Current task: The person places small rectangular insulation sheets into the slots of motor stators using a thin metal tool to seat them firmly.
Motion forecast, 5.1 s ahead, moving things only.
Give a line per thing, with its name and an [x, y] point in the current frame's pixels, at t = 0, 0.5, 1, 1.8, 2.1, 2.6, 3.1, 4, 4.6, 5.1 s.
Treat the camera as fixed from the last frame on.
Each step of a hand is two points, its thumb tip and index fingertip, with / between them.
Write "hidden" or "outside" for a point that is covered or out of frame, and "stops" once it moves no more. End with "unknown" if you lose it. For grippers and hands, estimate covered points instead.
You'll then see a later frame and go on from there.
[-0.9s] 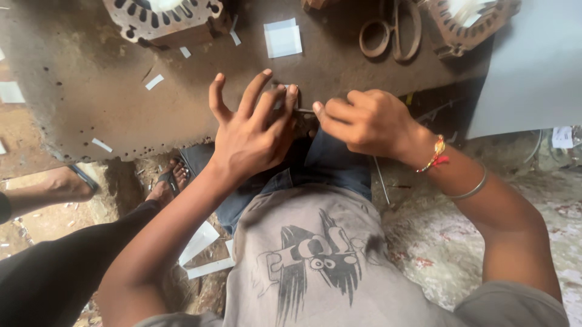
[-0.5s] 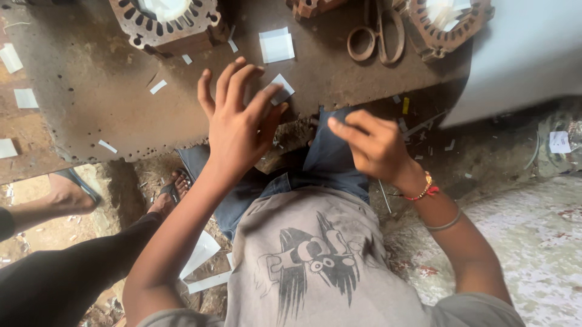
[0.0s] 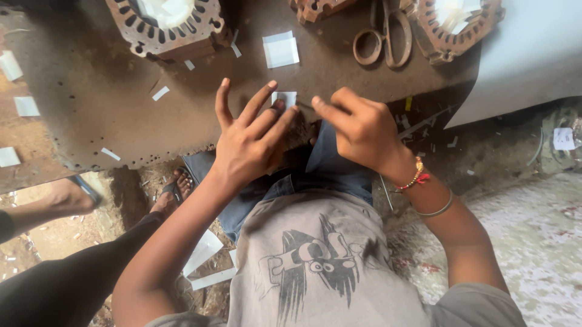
thin metal tool with red handle: [308, 107] [306, 109] [355, 89] [361, 88] [362, 85] [366, 85] [344, 94] [307, 108] [301, 122] [309, 120]
small white insulation sheet: [285, 99] [284, 98] [268, 109] [180, 1] hidden hidden hidden hidden hidden hidden
small white insulation sheet: hidden hidden hidden hidden hidden hidden [283, 101] [286, 104] [272, 103] [279, 98]
left hand: [279, 133]/[293, 104] [278, 118]/[284, 100] [245, 117]/[259, 110] [161, 39]/[181, 14] [148, 55]/[168, 16] [233, 72]/[246, 38] [278, 141]/[293, 108] [285, 129]/[291, 115] [288, 118]/[285, 100] [283, 129]/[289, 106]
right hand: [340, 116]/[314, 100] [322, 115]/[316, 105] [362, 87]/[356, 79] [365, 88]/[354, 83] [366, 87]/[354, 82] [371, 89]/[359, 84] [346, 104]/[325, 87] [343, 121]/[313, 101] [326, 134]/[308, 128] [339, 127]/[315, 114]

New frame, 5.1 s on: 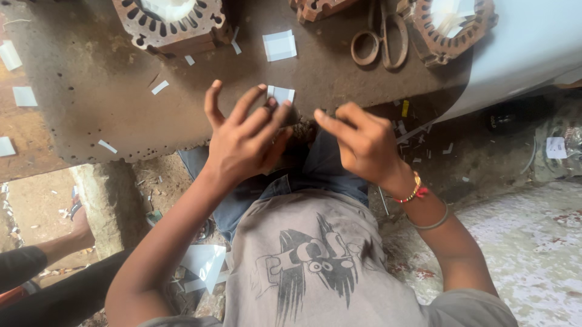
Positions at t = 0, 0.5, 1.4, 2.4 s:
thin metal tool with red handle: [311, 118] [307, 99] [347, 88] [349, 88]
small white insulation sheet: [281, 95] [287, 98] [190, 20] hidden
left hand: [285, 126]/[291, 104] [279, 129]/[291, 103] [163, 29]/[176, 17] [144, 36]/[159, 9]
right hand: [341, 127]/[318, 112] [337, 116]/[315, 95] [352, 93]/[345, 82] [356, 94]/[349, 81]

